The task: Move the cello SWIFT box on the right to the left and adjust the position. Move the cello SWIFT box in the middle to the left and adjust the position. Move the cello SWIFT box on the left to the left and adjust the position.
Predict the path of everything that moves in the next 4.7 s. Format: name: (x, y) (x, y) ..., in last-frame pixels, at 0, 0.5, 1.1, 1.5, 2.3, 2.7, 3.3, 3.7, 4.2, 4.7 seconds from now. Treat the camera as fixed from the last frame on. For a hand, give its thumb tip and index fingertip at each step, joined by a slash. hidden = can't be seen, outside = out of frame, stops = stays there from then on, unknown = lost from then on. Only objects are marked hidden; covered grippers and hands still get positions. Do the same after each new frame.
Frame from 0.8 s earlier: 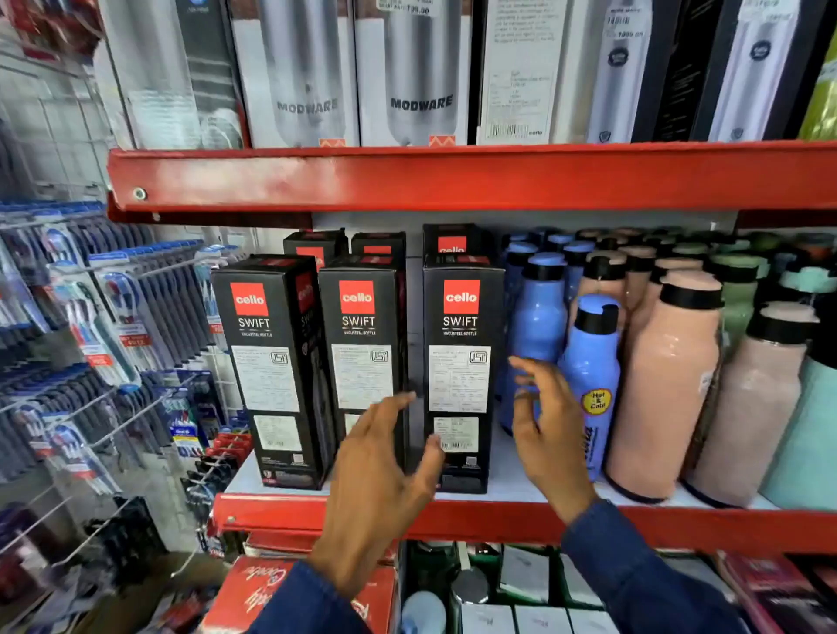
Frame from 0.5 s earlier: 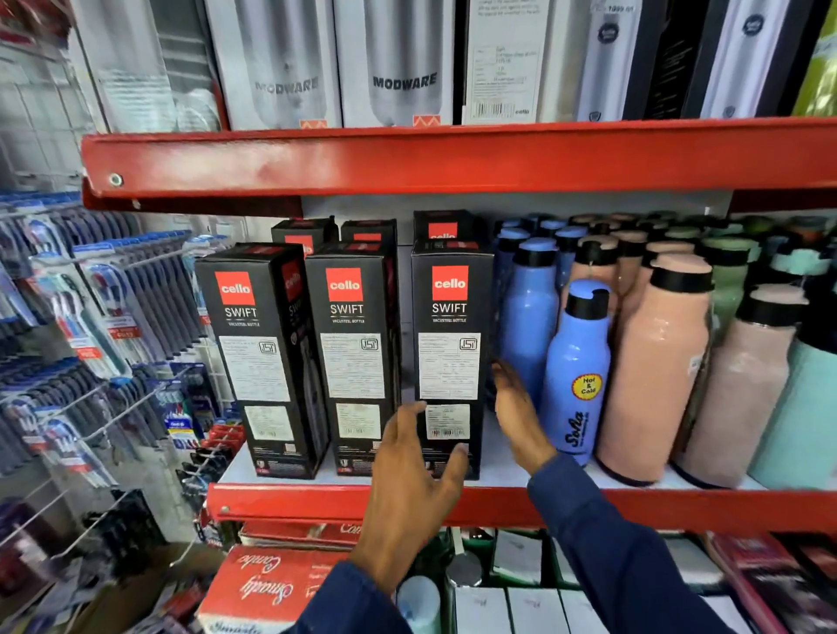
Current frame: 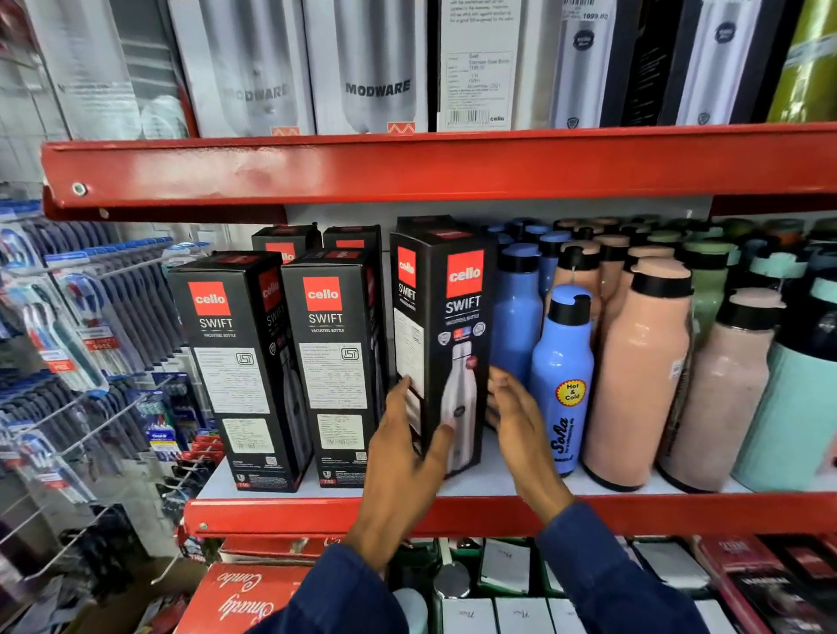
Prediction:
black cello SWIFT bottle box: (446, 350) (443, 368) stops
black cello SWIFT bottle box: (336, 370) (336, 370) (336, 370) (333, 368) (322, 359) (334, 364) (331, 373) stops
black cello SWIFT bottle box: (243, 374) (243, 374) (243, 374) (243, 374) (243, 374) (243, 374) (243, 374) (245, 370) (226, 351) (259, 362)
left hand: (448, 420)/(411, 373) (416, 420)/(408, 379) (335, 438)/(307, 406) (338, 434)/(316, 392) (312, 456)/(287, 374) (319, 421)/(321, 377) (261, 464)/(272, 451) (243, 443)/(221, 389) (202, 425)/(193, 360) (230, 422)/(242, 379)
right hand: (494, 382)/(473, 365) (486, 415)/(476, 387) (441, 437)/(422, 409) (376, 421)/(375, 384) (365, 419)/(381, 377) (373, 425)/(378, 386) (360, 448)/(351, 417) (268, 432)/(274, 388) (236, 419)/(267, 374) (279, 424)/(286, 389)

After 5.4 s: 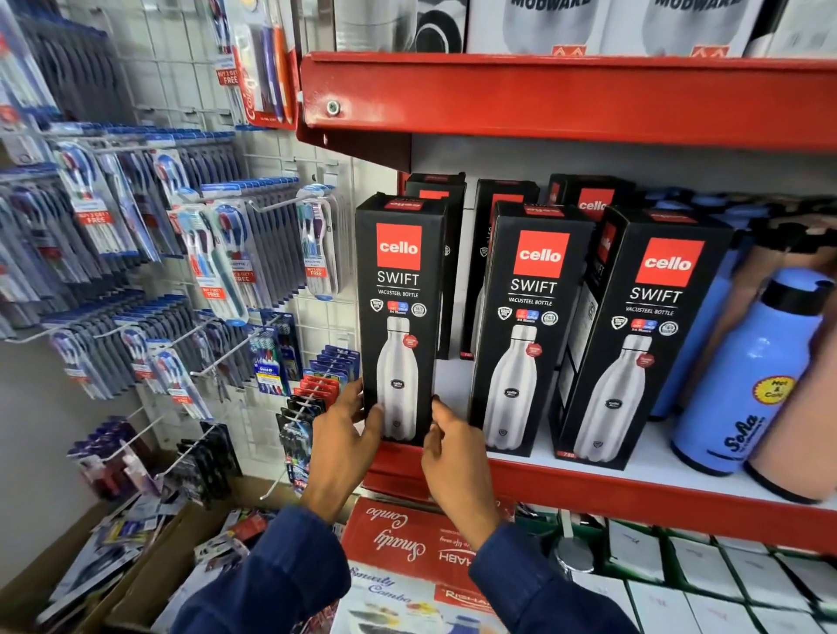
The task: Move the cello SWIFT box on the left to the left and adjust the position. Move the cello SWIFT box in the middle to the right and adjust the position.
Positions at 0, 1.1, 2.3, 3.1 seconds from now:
left hand: (378, 405)/(373, 381) (496, 435)/(462, 392) (528, 453)/(538, 421) (610, 467)/(585, 410)
right hand: (432, 427)/(428, 392) (538, 451)/(555, 416) (619, 471)/(614, 446) (652, 478)/(635, 423)

